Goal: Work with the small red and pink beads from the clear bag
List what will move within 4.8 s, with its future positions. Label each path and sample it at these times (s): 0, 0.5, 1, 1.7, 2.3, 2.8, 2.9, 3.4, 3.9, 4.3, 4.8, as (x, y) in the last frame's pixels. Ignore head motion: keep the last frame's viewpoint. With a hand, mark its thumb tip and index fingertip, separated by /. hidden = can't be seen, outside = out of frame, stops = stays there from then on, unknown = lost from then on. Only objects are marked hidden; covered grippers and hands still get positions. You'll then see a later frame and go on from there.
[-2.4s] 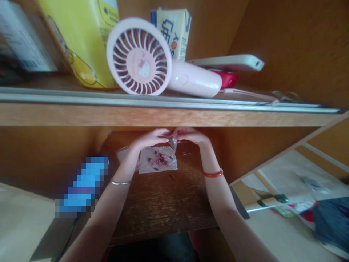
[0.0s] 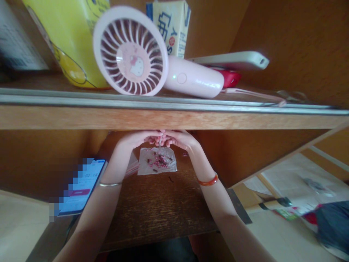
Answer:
small clear zip bag: (161, 142) (163, 139) (162, 134) (166, 134) (164, 138) (163, 139) (164, 139) (164, 141) stops
right hand: (160, 131)/(159, 139) (165, 129)/(165, 136) (165, 132)/(164, 138) (169, 126)/(163, 131) (164, 150)/(160, 144) (161, 155)/(154, 141) (161, 155)/(154, 143) (163, 157)/(154, 146) (165, 158)/(155, 145) (165, 157)/(154, 141) (165, 154)/(153, 143)

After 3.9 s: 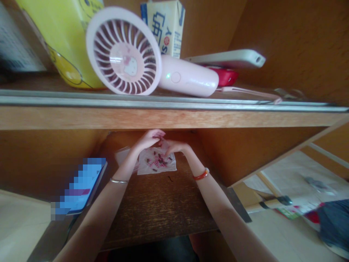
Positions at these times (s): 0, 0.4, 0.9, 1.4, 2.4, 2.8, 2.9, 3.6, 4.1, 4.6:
small clear zip bag: (164, 142) (164, 143) (163, 143) (163, 142) (163, 141) (162, 141) (162, 141) (163, 136) stops
left hand: (158, 140)/(165, 135) (160, 139)/(162, 135) (157, 141)/(161, 137) (158, 140)/(159, 139) (158, 145)/(160, 144) (155, 145)/(158, 144) (155, 145)/(158, 144) (158, 145)/(157, 146) (158, 141)/(156, 142) (157, 140)/(155, 141)
right hand: (164, 158)/(155, 145) (164, 156)/(154, 141) (164, 154)/(152, 143) (163, 150)/(160, 151) (164, 147)/(160, 146) (168, 148)/(165, 148) (168, 148)/(165, 148) (166, 144)/(166, 142) (169, 141)/(166, 138) (169, 141)/(166, 137)

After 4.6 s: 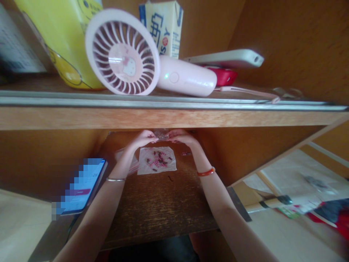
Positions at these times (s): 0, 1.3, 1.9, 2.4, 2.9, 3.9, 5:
small clear zip bag: (161, 135) (163, 134) (162, 133) (161, 133) (162, 135) (154, 133) (122, 160)
left hand: (157, 140)/(155, 141) (160, 139)/(160, 139) (163, 138)/(162, 140) (163, 139)/(162, 140) (161, 136)/(159, 140) (151, 136)/(151, 141) (124, 163)/(122, 170)
right hand: (169, 141)/(166, 137) (168, 138)/(166, 138) (166, 139)/(164, 139) (165, 139)/(164, 140) (166, 136)/(164, 138) (157, 138)/(156, 139) (147, 158)/(139, 160)

